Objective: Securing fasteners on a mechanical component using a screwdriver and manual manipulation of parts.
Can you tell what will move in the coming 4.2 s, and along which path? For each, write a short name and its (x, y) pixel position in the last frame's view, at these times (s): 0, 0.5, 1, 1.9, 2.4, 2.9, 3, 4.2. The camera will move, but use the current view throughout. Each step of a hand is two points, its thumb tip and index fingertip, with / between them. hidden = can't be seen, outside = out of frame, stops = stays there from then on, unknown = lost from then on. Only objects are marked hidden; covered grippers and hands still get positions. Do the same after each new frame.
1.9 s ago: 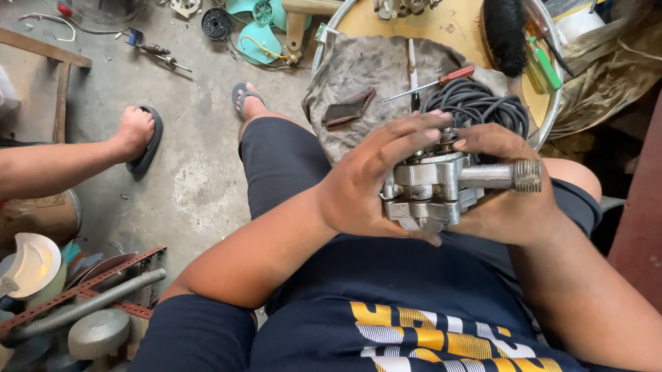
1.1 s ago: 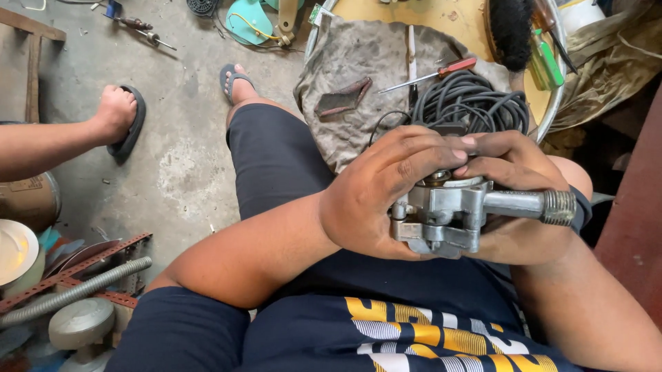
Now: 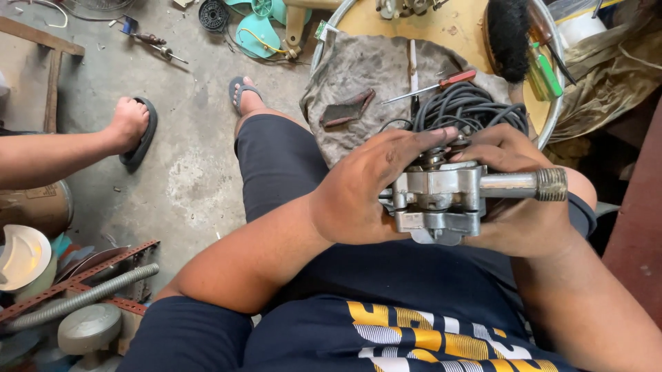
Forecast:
metal pump body with threaded pipe: (442, 186) (421, 152) (368, 130) (361, 134) (369, 129) (370, 123) (376, 126) (429, 126)
metal pump valve cover: (439, 224) (398, 181) (336, 131) (335, 149) (346, 142) (335, 126) (344, 133) (440, 163)
left hand: (437, 232)/(444, 133) (431, 223)/(407, 113) (371, 138)/(356, 90) (338, 112)/(346, 96) (351, 103)/(351, 100) (370, 132)/(341, 107) (383, 146)/(350, 110) (445, 185)/(392, 104)
right hand: (439, 225)/(457, 154) (414, 181)/(444, 129) (420, 184)/(473, 103) (427, 175)/(465, 117) (425, 171)/(459, 117) (428, 167)/(458, 126) (428, 168)/(457, 122) (501, 102)/(502, 65)

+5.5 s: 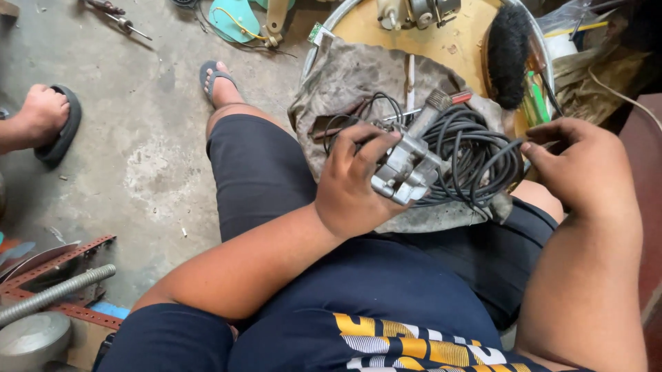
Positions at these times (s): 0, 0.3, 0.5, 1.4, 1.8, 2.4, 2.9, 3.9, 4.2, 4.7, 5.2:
metal pump body with threaded pipe: (410, 155) (406, 152) (407, 149) (353, 134) (344, 129) (369, 96) (401, 151) (395, 219) (404, 227) (430, 156) (439, 154)
metal pump valve cover: (414, 182) (415, 176) (412, 172) (318, 144) (296, 136) (323, 102) (399, 180) (393, 242) (398, 249) (428, 188) (450, 177)
coiled black power cable: (468, 157) (468, 157) (468, 157) (468, 157) (453, 162) (523, 97) (494, 81) (500, 89) stops
folded dark sandpaper piece: (333, 123) (333, 123) (333, 123) (333, 123) (333, 123) (333, 123) (333, 123) hidden hidden (529, 184) (498, 158)
left hand: (419, 187)/(392, 137) (425, 185)/(393, 131) (428, 188)/(391, 129) (373, 172)/(294, 108) (360, 166)/(265, 104) (415, 105)/(289, 44) (426, 201)/(374, 138) (375, 232)/(397, 218) (386, 248)/(405, 228) (436, 202)/(422, 140) (430, 191)/(434, 129)
right hand: (526, 146)/(528, 138) (516, 160)/(526, 139) (532, 150)/(546, 131) (414, 211)/(422, 159) (434, 208)/(444, 183) (509, 142)/(527, 111) (476, 164)/(481, 122) (332, 151)/(325, 131) (327, 131)/(332, 122) (525, 178)/(535, 157) (485, 157)/(496, 158)

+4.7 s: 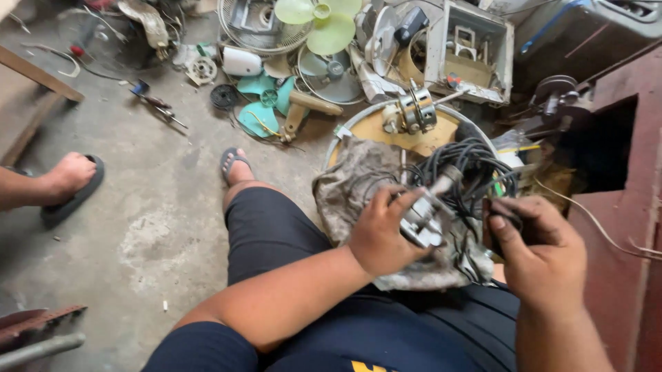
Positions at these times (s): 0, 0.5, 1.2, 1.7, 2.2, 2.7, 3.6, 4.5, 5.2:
metal pump valve cover: (426, 231) (442, 223) (441, 214) (441, 213) (437, 220) (436, 222) (438, 226) (441, 216) (441, 224)
folded dark sandpaper piece: (499, 222) (474, 213) (449, 230) (462, 218) (458, 210) (449, 196) (440, 213) (449, 226) (451, 234)
left hand: (432, 246)/(421, 192) (427, 238)/(429, 185) (422, 238)/(428, 182) (423, 239)/(429, 178) (426, 234)/(426, 184) (439, 245)/(429, 181) (431, 244)/(435, 183) (404, 210)/(423, 184) (421, 235)/(432, 191)
right hand: (494, 215)/(498, 201) (465, 209)/(473, 209) (455, 218)/(467, 224) (460, 211)/(475, 219) (450, 209)/(467, 221) (441, 206)/(458, 213) (431, 216)/(457, 217) (417, 234)/(447, 196) (418, 238)/(445, 205)

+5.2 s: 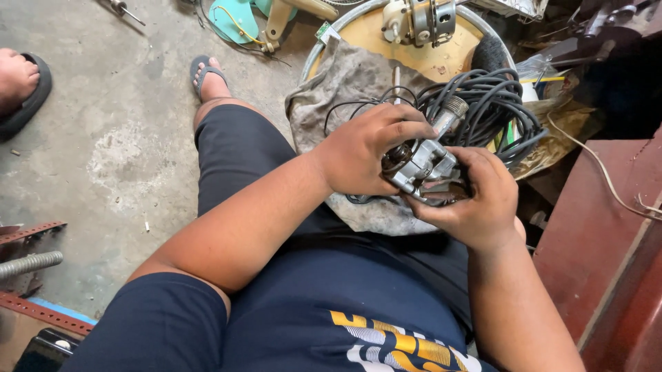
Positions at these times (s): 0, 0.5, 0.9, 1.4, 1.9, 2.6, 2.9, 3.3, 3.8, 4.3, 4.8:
metal pump body with threaded pipe: (418, 163) (413, 161) (412, 162) (413, 158) (412, 164) (409, 162) (407, 164) (407, 159) (407, 179) (426, 210) (431, 224)
metal pump valve cover: (437, 176) (435, 176) (434, 177) (436, 174) (435, 178) (434, 177) (431, 179) (431, 174) (429, 193) (456, 223) (466, 237)
folded dark sandpaper piece: (447, 191) (451, 189) (449, 191) (450, 189) (448, 193) (449, 192) (444, 194) (445, 190) (443, 201) (476, 226) (484, 242)
left hand: (411, 185)/(433, 134) (392, 189)/(432, 132) (391, 187)/(428, 135) (391, 183)/(428, 132) (389, 188)/(423, 135) (392, 186)/(425, 134) (389, 187)/(423, 136) (391, 184)/(424, 129) (387, 202)/(434, 152) (417, 230)/(460, 185) (430, 263)/(466, 195)
right hand: (407, 189)/(446, 152) (404, 188)/(439, 150) (407, 190)/(437, 152) (411, 187)/(439, 149) (405, 191)/(441, 152) (408, 191)/(438, 151) (407, 194)/(438, 154) (408, 191)/(436, 151) (397, 205)/(436, 163) (412, 241)/(456, 189) (427, 263)/(461, 201)

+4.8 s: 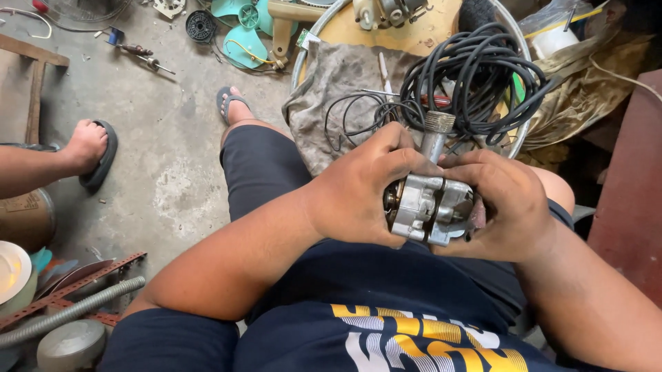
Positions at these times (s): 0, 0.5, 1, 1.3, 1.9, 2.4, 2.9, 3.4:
metal pump body with threaded pipe: (416, 205) (317, 125) (369, 159) (362, 151) (392, 149) (391, 149) (386, 141) (397, 157)
metal pump valve cover: (452, 212) (608, 180) (487, 142) (434, 126) (434, 123) (428, 170) (428, 170) hidden
folded dark sandpaper piece: (477, 214) (511, 173) (548, 131) (452, 128) (451, 123) (456, 149) (463, 141) (425, 177)
left hand: (420, 243)/(439, 169) (356, 151)/(315, 84) (384, 192)/(384, 126) (374, 179)/(372, 118) (400, 178)/(388, 117) (400, 180)/(376, 122) (403, 178)/(367, 121) (409, 173)/(389, 125)
right hand: (423, 243)/(446, 175) (577, 194)/(614, 125) (480, 167)/(494, 108) (423, 146)/(443, 93) (435, 142)/(442, 92) (458, 151)/(456, 145) (459, 145)/(469, 138) (426, 145)/(440, 155)

